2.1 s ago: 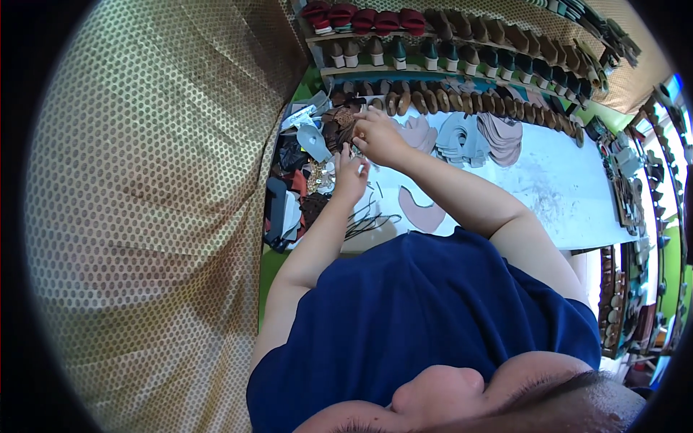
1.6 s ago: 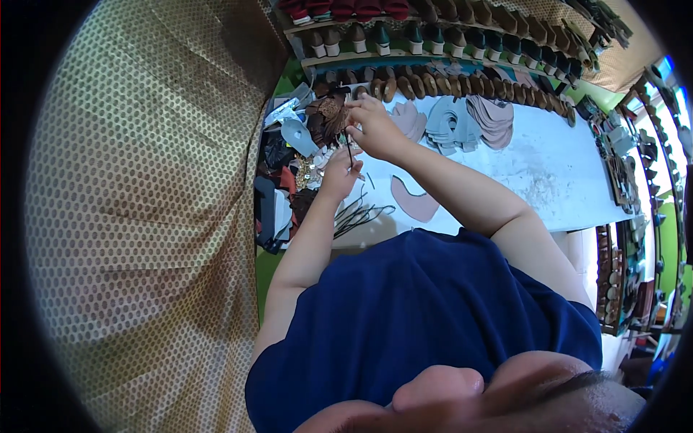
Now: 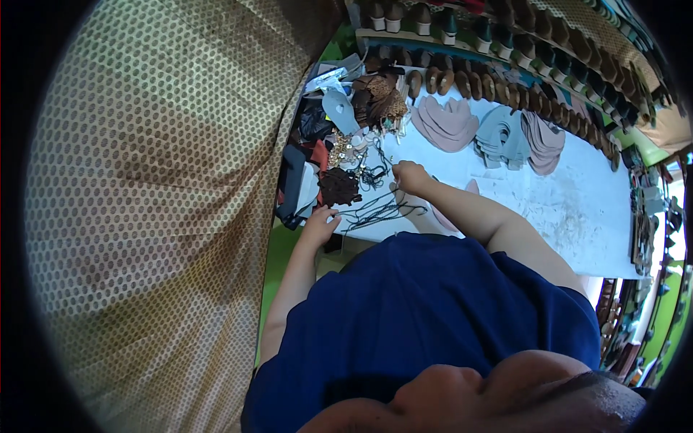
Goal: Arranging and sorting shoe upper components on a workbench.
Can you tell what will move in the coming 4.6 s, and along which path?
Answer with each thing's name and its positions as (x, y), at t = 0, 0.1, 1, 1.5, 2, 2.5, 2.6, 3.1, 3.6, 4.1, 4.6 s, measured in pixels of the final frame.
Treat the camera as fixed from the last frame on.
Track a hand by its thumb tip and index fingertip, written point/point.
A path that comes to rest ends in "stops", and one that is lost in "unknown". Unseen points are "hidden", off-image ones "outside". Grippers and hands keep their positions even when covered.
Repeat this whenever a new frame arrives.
thin black cord: hidden (375, 178) (363, 152) (429, 140) (430, 155) (382, 160) (384, 157) (380, 200) (375, 200) stops
left hand: (339, 219)/(335, 212) (334, 223)/(330, 215) (359, 159)/(350, 140) (349, 147)/(343, 143) (347, 141)/(342, 139) (388, 179)/(384, 174) (378, 184)/(376, 187) (347, 192)/(345, 190) (346, 228)/(335, 211) (361, 231)/(330, 210) (362, 232)/(333, 213)
right hand: (399, 183)/(396, 179) (388, 180)/(384, 175) (362, 143)/(362, 136) (446, 121)/(450, 117) (440, 131)/(445, 125) (390, 152)/(393, 145) (399, 142)/(405, 135) (410, 166)/(412, 159) (411, 197)/(412, 196) (400, 177)/(399, 174) (376, 164)/(375, 161)

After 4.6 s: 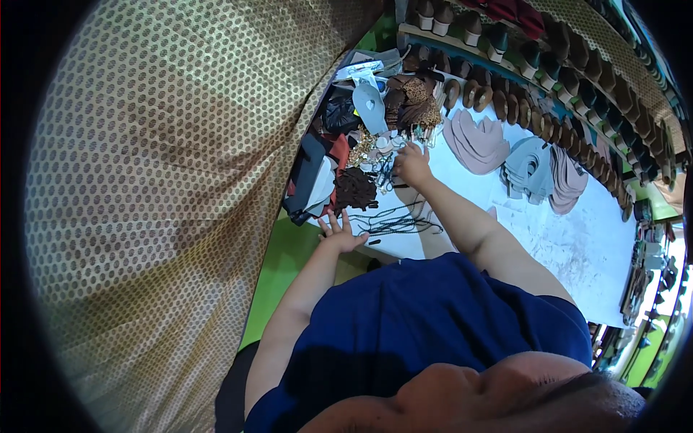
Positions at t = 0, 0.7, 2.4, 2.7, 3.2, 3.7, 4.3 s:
short dark cord: hidden (394, 164) (513, 207) (517, 230) stops
right hand: (398, 170)/(397, 166) (399, 180)/(396, 176) (521, 202)/(515, 200) (525, 241)/(523, 241) (534, 240)/(534, 240) (524, 246)/(532, 227) (526, 245)/(534, 228)

